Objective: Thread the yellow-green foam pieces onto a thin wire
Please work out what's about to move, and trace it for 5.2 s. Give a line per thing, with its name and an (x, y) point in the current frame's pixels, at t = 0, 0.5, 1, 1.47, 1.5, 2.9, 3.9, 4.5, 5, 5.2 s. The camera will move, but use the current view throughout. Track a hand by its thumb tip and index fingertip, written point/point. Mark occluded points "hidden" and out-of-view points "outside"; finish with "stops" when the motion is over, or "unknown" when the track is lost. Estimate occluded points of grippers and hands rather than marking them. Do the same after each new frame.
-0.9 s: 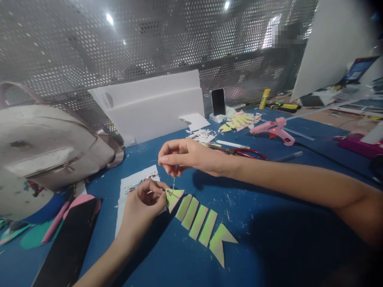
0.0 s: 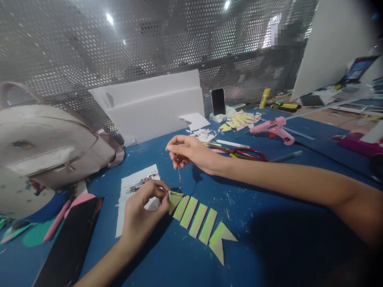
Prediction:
yellow-green segmented foam fish: (198, 220) (198, 221) (201, 220) (201, 220) (201, 220) (203, 217) (203, 217) (200, 216) (200, 215) (203, 214)
thin beaded wire: (180, 176) (182, 178) (183, 182) (184, 183) (184, 183) (184, 182) (182, 186) (171, 198) (165, 198) (165, 198)
left hand: (166, 196)/(161, 204) (168, 198)/(166, 205) (177, 204)/(175, 213) (180, 206)/(176, 215) (180, 206)/(175, 216) (169, 189)/(161, 197) (167, 186)/(165, 191) (165, 185)/(163, 190) (161, 182)/(161, 187) (159, 180)/(159, 186)
right hand: (166, 147)/(171, 151) (167, 149)/(171, 152) (165, 152)/(170, 156) (164, 155)/(170, 159) (164, 155)/(170, 159) (165, 160)/(169, 164) (170, 170)/(173, 173) (167, 188)/(166, 188) (165, 187)/(167, 189) (165, 190)/(166, 192)

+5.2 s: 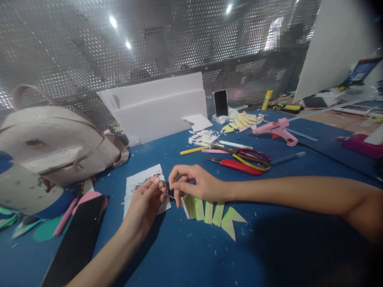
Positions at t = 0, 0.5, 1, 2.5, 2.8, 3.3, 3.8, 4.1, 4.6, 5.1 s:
thin beaded wire: (171, 195) (173, 190) stops
left hand: (164, 179)/(164, 184) (165, 180)/(163, 184) (170, 183)/(162, 181) (171, 186)/(169, 190) (170, 184)/(167, 189) (171, 185)/(165, 189) (170, 188)/(167, 190) (170, 186)/(166, 190) (169, 185)/(167, 183) (172, 185)/(167, 186)
right hand: (171, 188)/(172, 189) (172, 178)/(175, 179) (171, 181)/(174, 184) (172, 182)/(176, 184) (173, 184)/(176, 184) (174, 176)/(171, 178) (172, 187)/(174, 188) (174, 187)/(175, 186) (176, 183)/(175, 186) (176, 183)/(176, 185)

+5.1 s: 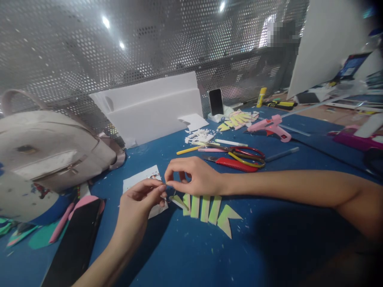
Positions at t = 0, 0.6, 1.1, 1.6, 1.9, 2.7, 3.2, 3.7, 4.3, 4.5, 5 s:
left hand: (167, 186)/(163, 187) (170, 188)/(165, 187) (174, 191)/(170, 189) (173, 188)/(169, 191) (169, 188)/(165, 191) (169, 187)/(164, 187) (171, 187)/(166, 191) (170, 187)/(165, 190) (170, 192)/(167, 195) stops
right hand: (171, 184)/(171, 186) (171, 184)/(170, 187) (175, 187)/(161, 189) (169, 183)/(168, 184) (168, 184)/(169, 185) (169, 182)/(169, 182) (170, 184)/(170, 184) (170, 185)/(170, 185) (167, 192)/(170, 190) (169, 192)/(171, 191) (171, 195)/(172, 192)

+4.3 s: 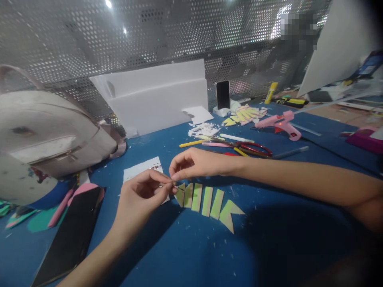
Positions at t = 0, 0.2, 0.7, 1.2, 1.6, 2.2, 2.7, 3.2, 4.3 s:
left hand: (174, 183)/(170, 186) (175, 184)/(171, 187) (175, 184)/(172, 188) (176, 184)/(173, 187) (176, 184)/(172, 185) (173, 178)/(169, 178) (172, 175)/(167, 173) (176, 179)/(167, 169) (179, 183)/(167, 171)
right hand: (172, 183)/(174, 182) (174, 183)/(175, 183) (175, 187)/(176, 184) (177, 182)/(175, 182) (178, 180)/(176, 181) (178, 179)/(178, 180) (179, 179)/(179, 179) (176, 177)/(178, 176) (175, 182)/(174, 180)

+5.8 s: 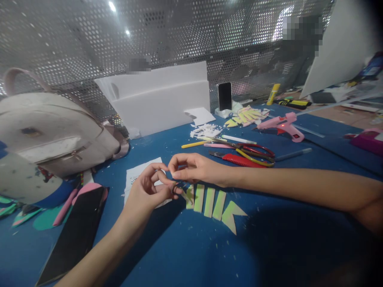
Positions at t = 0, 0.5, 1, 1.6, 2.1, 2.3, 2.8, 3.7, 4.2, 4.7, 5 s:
thin beaded wire: (175, 182) (173, 186) (175, 181) (176, 180) (177, 180) (178, 180) (186, 188) stops
left hand: (179, 183)/(168, 172) (179, 183)/(168, 172) (179, 182)/(168, 172) (178, 182)/(166, 173) (178, 182)/(168, 173) (178, 180)/(171, 172) (186, 191)/(185, 189) (190, 192)/(191, 191) (190, 190)/(192, 192) (191, 187)/(193, 194) (187, 184)/(189, 192)
right hand: (172, 177)/(175, 176) (173, 188)/(174, 184) (173, 176)/(176, 177) (172, 171)/(176, 172) (172, 170)/(175, 171) (176, 172)/(177, 175) (184, 184)/(186, 186) (185, 182)/(186, 183) (185, 183)/(186, 183) (185, 184)/(185, 185) (187, 190)/(185, 182)

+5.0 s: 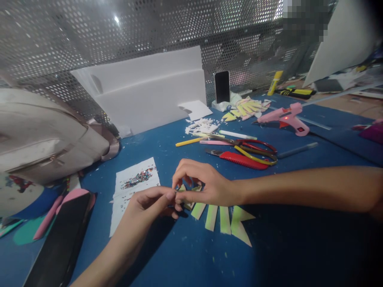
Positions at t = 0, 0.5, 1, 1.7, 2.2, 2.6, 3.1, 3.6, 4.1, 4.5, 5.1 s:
left hand: (178, 192)/(181, 200) (174, 189)/(178, 193) (173, 188)/(178, 193) (170, 187)/(174, 192) (169, 188)/(173, 196) (170, 188)/(174, 192) (167, 191)/(173, 189) (171, 188)/(171, 191) (169, 187)/(170, 190) (170, 186)/(167, 192) (169, 185)/(166, 193)
right hand: (177, 201)/(176, 191) (177, 193)/(176, 191) (176, 189)/(177, 189) (176, 189)/(178, 191) (176, 187)/(178, 190) (176, 190)/(178, 191) (177, 189)/(178, 190) (176, 187)/(177, 188) stops

